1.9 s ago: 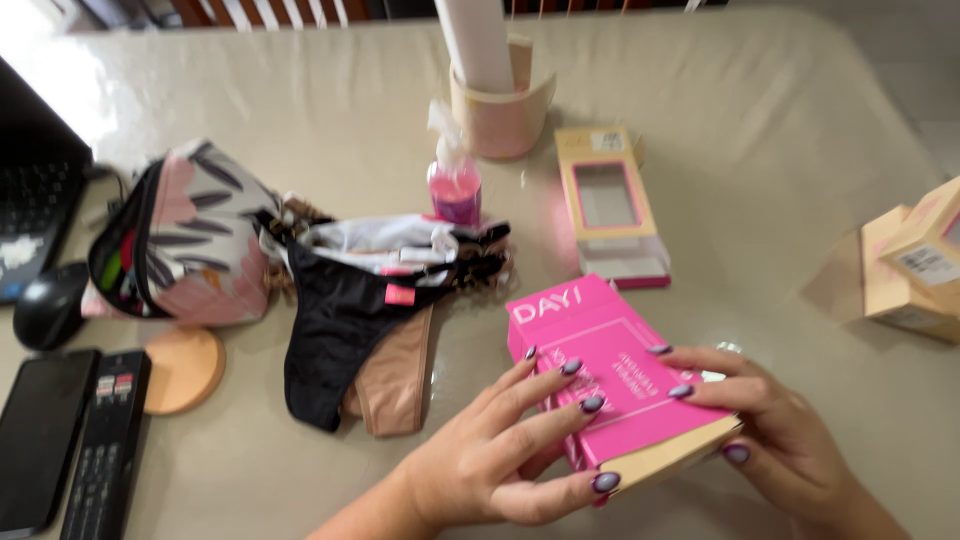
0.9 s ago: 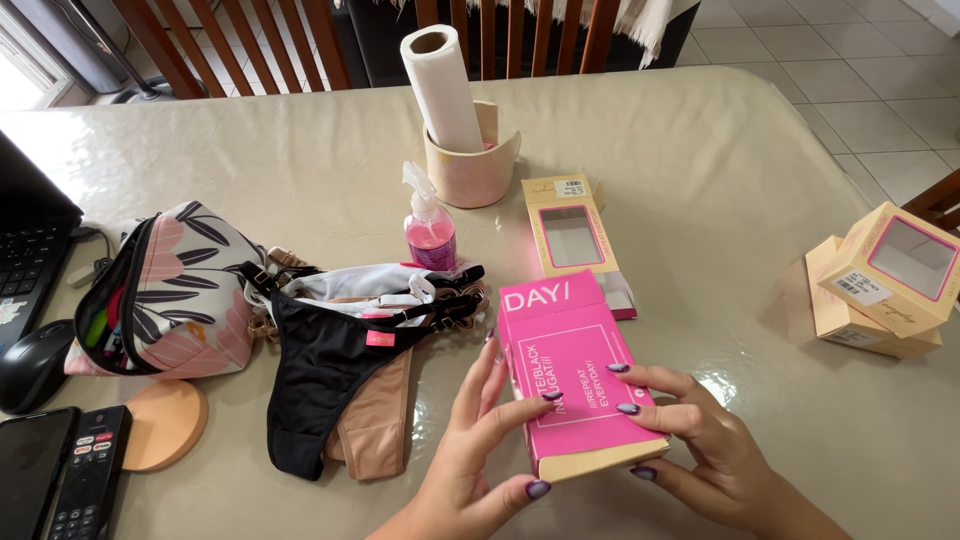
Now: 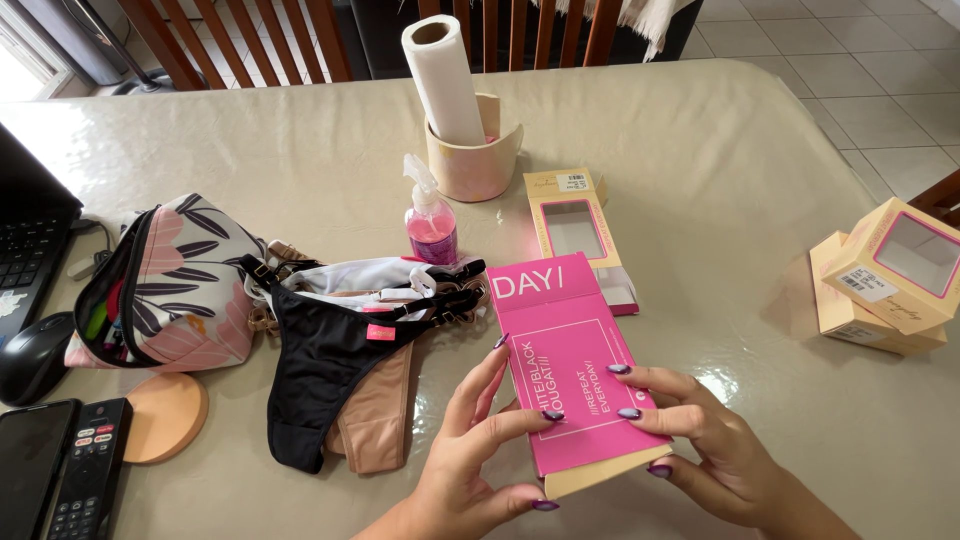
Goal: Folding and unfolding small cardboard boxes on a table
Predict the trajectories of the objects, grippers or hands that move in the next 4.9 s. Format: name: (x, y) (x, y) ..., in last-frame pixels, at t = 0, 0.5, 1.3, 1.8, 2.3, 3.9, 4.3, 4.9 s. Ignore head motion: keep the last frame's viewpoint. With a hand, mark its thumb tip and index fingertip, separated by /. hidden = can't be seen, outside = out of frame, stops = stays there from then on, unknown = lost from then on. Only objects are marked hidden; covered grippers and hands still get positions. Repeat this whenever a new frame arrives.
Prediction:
pink cardboard box with DAY lettering: (576, 375) (556, 352) (555, 349) (557, 353) (561, 356) (643, 314) (641, 309) (630, 300)
left hand: (541, 501)/(549, 423) (540, 461)/(539, 393) (549, 462)/(544, 408) (564, 477)/(562, 425) (561, 474)/(562, 420) outside unknown
right hand: (657, 459)/(635, 429) (638, 429)/(608, 388) (614, 444)/(597, 398) (588, 462)/(592, 369) (588, 465)/(592, 359) (637, 445)/(676, 347) (640, 426)/(682, 335) (634, 407)/(668, 320)

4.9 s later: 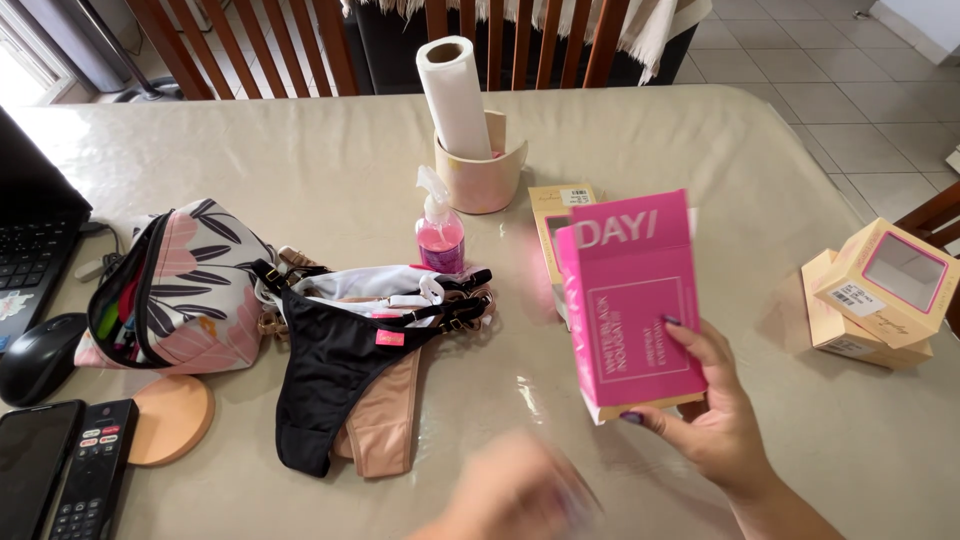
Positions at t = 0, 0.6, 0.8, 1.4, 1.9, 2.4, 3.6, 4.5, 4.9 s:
pink cardboard box with DAY lettering: (633, 310) (550, 394) (553, 397) (554, 391) (567, 399) (601, 412) (559, 448) (592, 438) (598, 425)
left hand: (559, 498)/(562, 494) (555, 444)/(546, 392) (556, 447)/(548, 395) (543, 430)/(546, 397) (560, 452)/(544, 388) (563, 470)/(552, 394) (534, 471)/(513, 382) (548, 504)/(546, 395) (548, 483)/(540, 377)
right hand: (636, 416)/(670, 330) (598, 495)/(584, 408) (598, 506)/(584, 407) (614, 491)/(594, 407) (628, 463)/(632, 347) (618, 462)/(605, 431) (619, 454)/(586, 453) (644, 488)/(632, 372) (619, 491)/(623, 383)

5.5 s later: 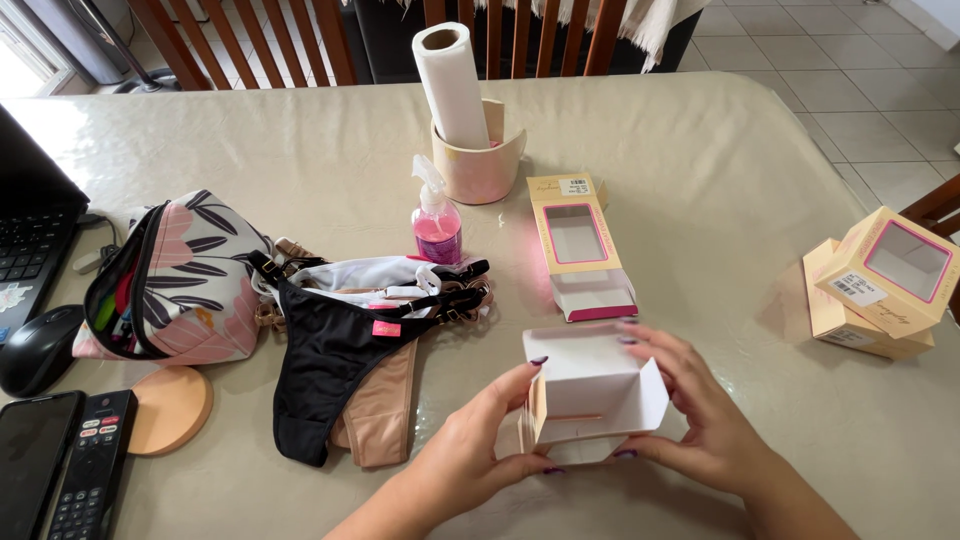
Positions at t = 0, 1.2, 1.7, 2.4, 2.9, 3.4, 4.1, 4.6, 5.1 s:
pink cardboard box with DAY lettering: (591, 405) (594, 404) (607, 416) (597, 407) (595, 403) (595, 401) (594, 407) (585, 420) (583, 418)
left hand: (548, 467)/(536, 372) (533, 445)/(558, 403) (548, 452)/(546, 394) (546, 448)/(529, 382) (536, 428)/(561, 415) (531, 426)/(558, 415) (529, 432)/(549, 420) (527, 442)/(534, 437) (528, 442)/(538, 441)
right hand: (623, 446)/(625, 353) (635, 456)/(615, 395) (671, 433)/(691, 425) (666, 422)/(667, 420) (662, 418)/(660, 417) (673, 414)/(647, 406) (660, 428)/(626, 411) (648, 449)/(612, 437) (629, 456)/(607, 439)

